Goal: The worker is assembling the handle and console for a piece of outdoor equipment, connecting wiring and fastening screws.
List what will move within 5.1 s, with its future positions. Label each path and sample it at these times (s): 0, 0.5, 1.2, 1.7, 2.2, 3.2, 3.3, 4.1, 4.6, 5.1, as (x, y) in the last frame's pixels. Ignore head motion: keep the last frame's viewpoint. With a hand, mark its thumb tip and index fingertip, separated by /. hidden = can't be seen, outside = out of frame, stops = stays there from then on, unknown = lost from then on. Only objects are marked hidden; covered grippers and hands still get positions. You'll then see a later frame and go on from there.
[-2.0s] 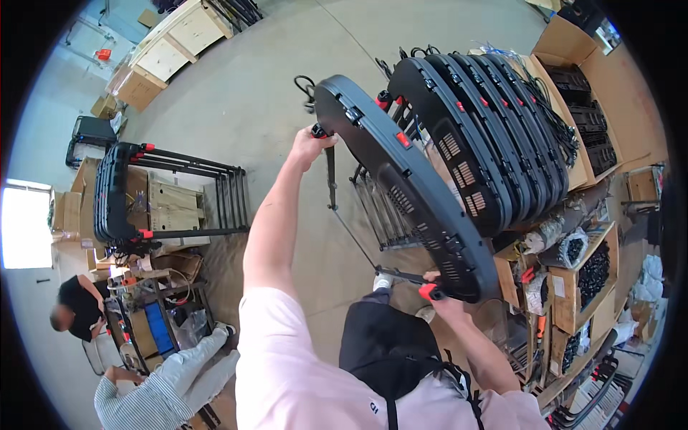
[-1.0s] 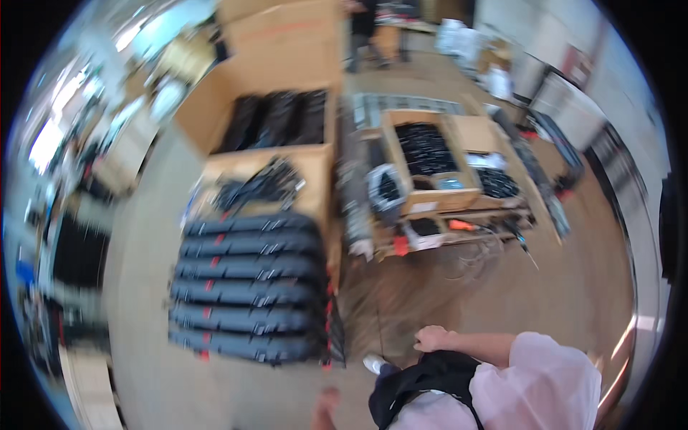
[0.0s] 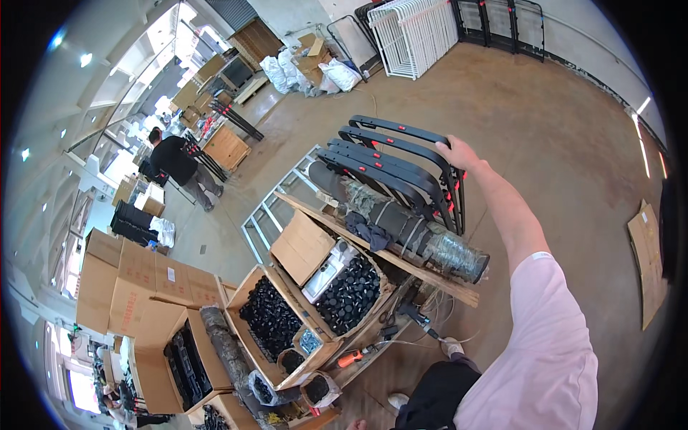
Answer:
black tubular handle frame with red clips: (421, 145) (473, 173) (534, 252) (408, 215) (314, 315) (344, 314) stops
pneumatic drill with air hose: (417, 317) (417, 317) (417, 317) (417, 317) (417, 317) (409, 305) (411, 305) (468, 245) (454, 251) (451, 252)
left hand: (362, 425)/(352, 418) (391, 327)/(392, 323) (555, 273)/(547, 286) (314, 362)/(318, 361) (261, 408)/(269, 411) (250, 376)/(250, 373) (264, 356)/(267, 352) (473, 223)/(477, 224) (455, 227)/(459, 227) (452, 236)/(457, 236)
right hand: (437, 144)/(444, 141) (486, 173)/(496, 177) (517, 308)/(509, 313) (551, 253)/(538, 253) (433, 241)/(435, 245) (414, 313)/(424, 302) (418, 316)/(426, 306) (467, 256)/(479, 261) (453, 260)/(467, 264) (453, 264)/(464, 270)

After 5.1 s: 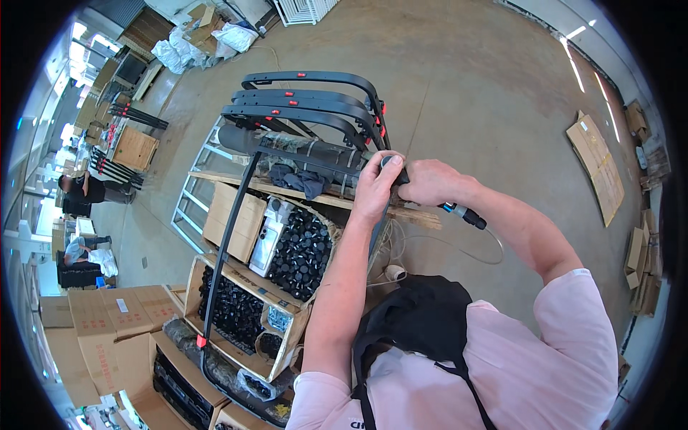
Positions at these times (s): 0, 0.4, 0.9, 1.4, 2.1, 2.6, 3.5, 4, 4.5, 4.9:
pneumatic drill with air hose: (403, 176) (401, 179) (309, 161) (216, 135) (220, 134) (222, 139) (201, 276) (232, 365) stops
left hand: (398, 159)/(402, 159) (401, 153)/(406, 155) (321, 132)/(327, 133) (219, 118)/(225, 119) (223, 121)/(230, 121) (223, 124)/(229, 126) (227, 291)/(243, 278) (233, 350)/(246, 355) stops
right hand: (407, 190)/(419, 194) (411, 192)/(415, 193) (332, 171)/(349, 169) (233, 141)/(243, 138) (239, 140)/(251, 137) (244, 146)/(255, 146) (232, 265)/(221, 249) (258, 359)/(237, 350) (260, 357)/(241, 348) (256, 356)/(236, 345)

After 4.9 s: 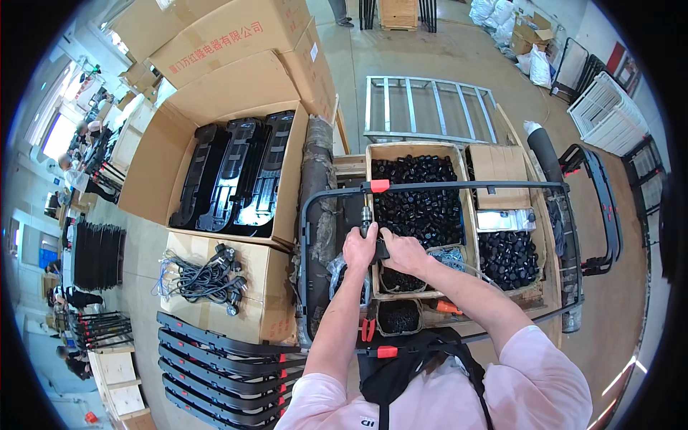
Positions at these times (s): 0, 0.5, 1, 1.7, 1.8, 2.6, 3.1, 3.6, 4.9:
pneumatic drill with air hose: (373, 238) (373, 232) (372, 236) (380, 247) (383, 243) (385, 238) (386, 233) (386, 233) (384, 386)
left hand: (375, 225)/(361, 236) (376, 219)/(359, 227) (378, 223)/(358, 230) (384, 233)/(365, 239) (389, 233)/(370, 239) (389, 226)/(371, 233) (390, 222)/(372, 227) (391, 222)/(372, 227) (385, 379)/(383, 382)
right hand: (385, 261)/(387, 233) (384, 255)/(386, 226) (383, 258)/(383, 241) (390, 270)/(392, 247) (394, 269)/(398, 244) (396, 264)/(398, 237) (396, 258)/(399, 226) (395, 259)/(395, 239) (404, 403)/(395, 383)

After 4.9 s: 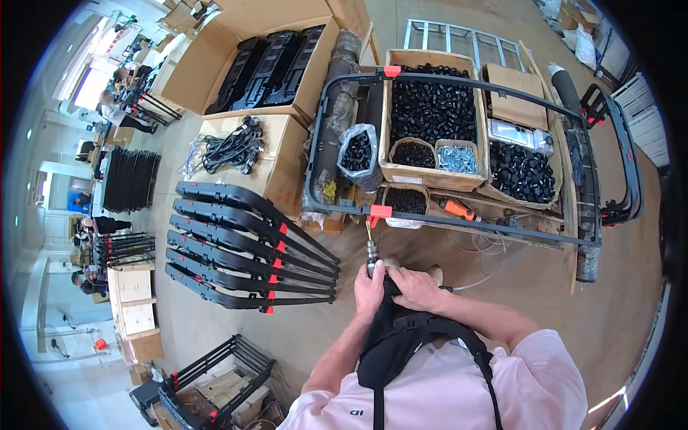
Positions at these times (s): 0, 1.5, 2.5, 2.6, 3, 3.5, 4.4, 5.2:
pneumatic drill with air hose: (378, 271) (373, 252) (386, 262) (388, 260) (387, 256) (389, 254) (411, 284) (531, 242)
left hand: (380, 261)/(378, 269) (375, 243)/(369, 250) (389, 253)/(385, 260) (389, 253)/(385, 259) (389, 248)/(382, 253) (391, 244)/(384, 250) (410, 273)/(405, 275) (503, 176)/(496, 167)
right hand: (396, 299)/(390, 268) (375, 283)/(379, 265) (392, 293)/(398, 264) (392, 291)/(398, 263) (391, 288)/(399, 256) (391, 285)/(395, 264) (417, 307)/(423, 287) (523, 270)/(521, 264)

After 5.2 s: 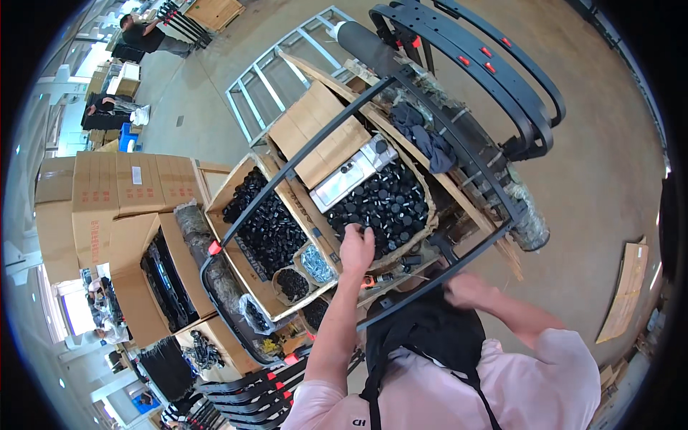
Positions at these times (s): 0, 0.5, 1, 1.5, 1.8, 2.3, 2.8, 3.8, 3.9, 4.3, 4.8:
black round threaded knob: (360, 229) (356, 101) (386, 78) (384, 76) (390, 76) (385, 75) (387, 76) stops
black round threaded knob: hidden (370, 209) (448, 226) (526, 231) (523, 235) (517, 229) (519, 233) (522, 234) (520, 232) (521, 231) (515, 227)
left hand: (368, 230)/(357, 227) (362, 107)/(361, 94) (386, 83)/(393, 71) (382, 77)/(383, 66) (382, 73)/(393, 68) (393, 75)/(392, 68) (392, 75)/(393, 67) (391, 76)/(394, 67) (389, 75)/(393, 65) (404, 79)/(388, 63) (403, 79)/(388, 59)
right hand: (450, 296)/(448, 286) (376, 222)/(374, 217) (452, 238)/(449, 224) (524, 244)/(530, 224) (522, 248)/(524, 231) (514, 232)/(520, 227) (516, 241)/(528, 236) (534, 250)/(536, 250) (533, 249)/(534, 249) (524, 247)/(530, 243) (511, 234)/(527, 231)

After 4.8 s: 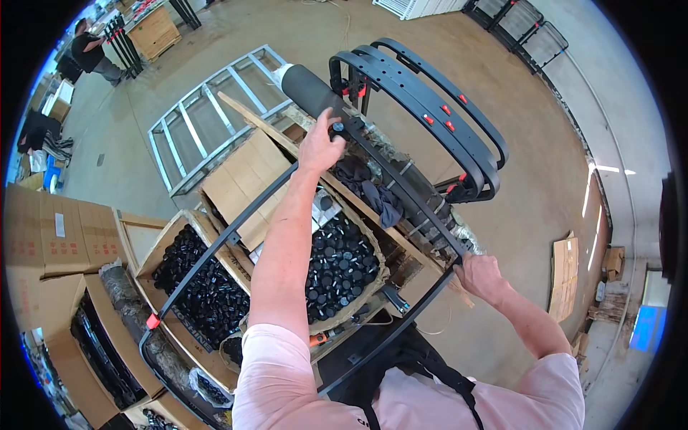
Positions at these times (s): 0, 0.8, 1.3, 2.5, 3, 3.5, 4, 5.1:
black tubular handle frame with red clips: (306, 274) (306, 274) (293, 291) (279, 310) (274, 307) (272, 309) (277, 291) (257, 332)
left hand: (350, 133)/(336, 111) (334, 138)/(340, 114) (320, 368)/(318, 365) (328, 365)/(326, 368) (325, 365)/(324, 368) (325, 365)/(325, 368) (311, 373)/(309, 372) outside
right hand: (457, 270)/(471, 264) (446, 243)/(453, 241) (352, 125)/(349, 119) (354, 127)/(355, 112) (355, 123)/(353, 109) (356, 128)/(358, 115) (347, 116)/(349, 103) (268, 239)/(275, 229)

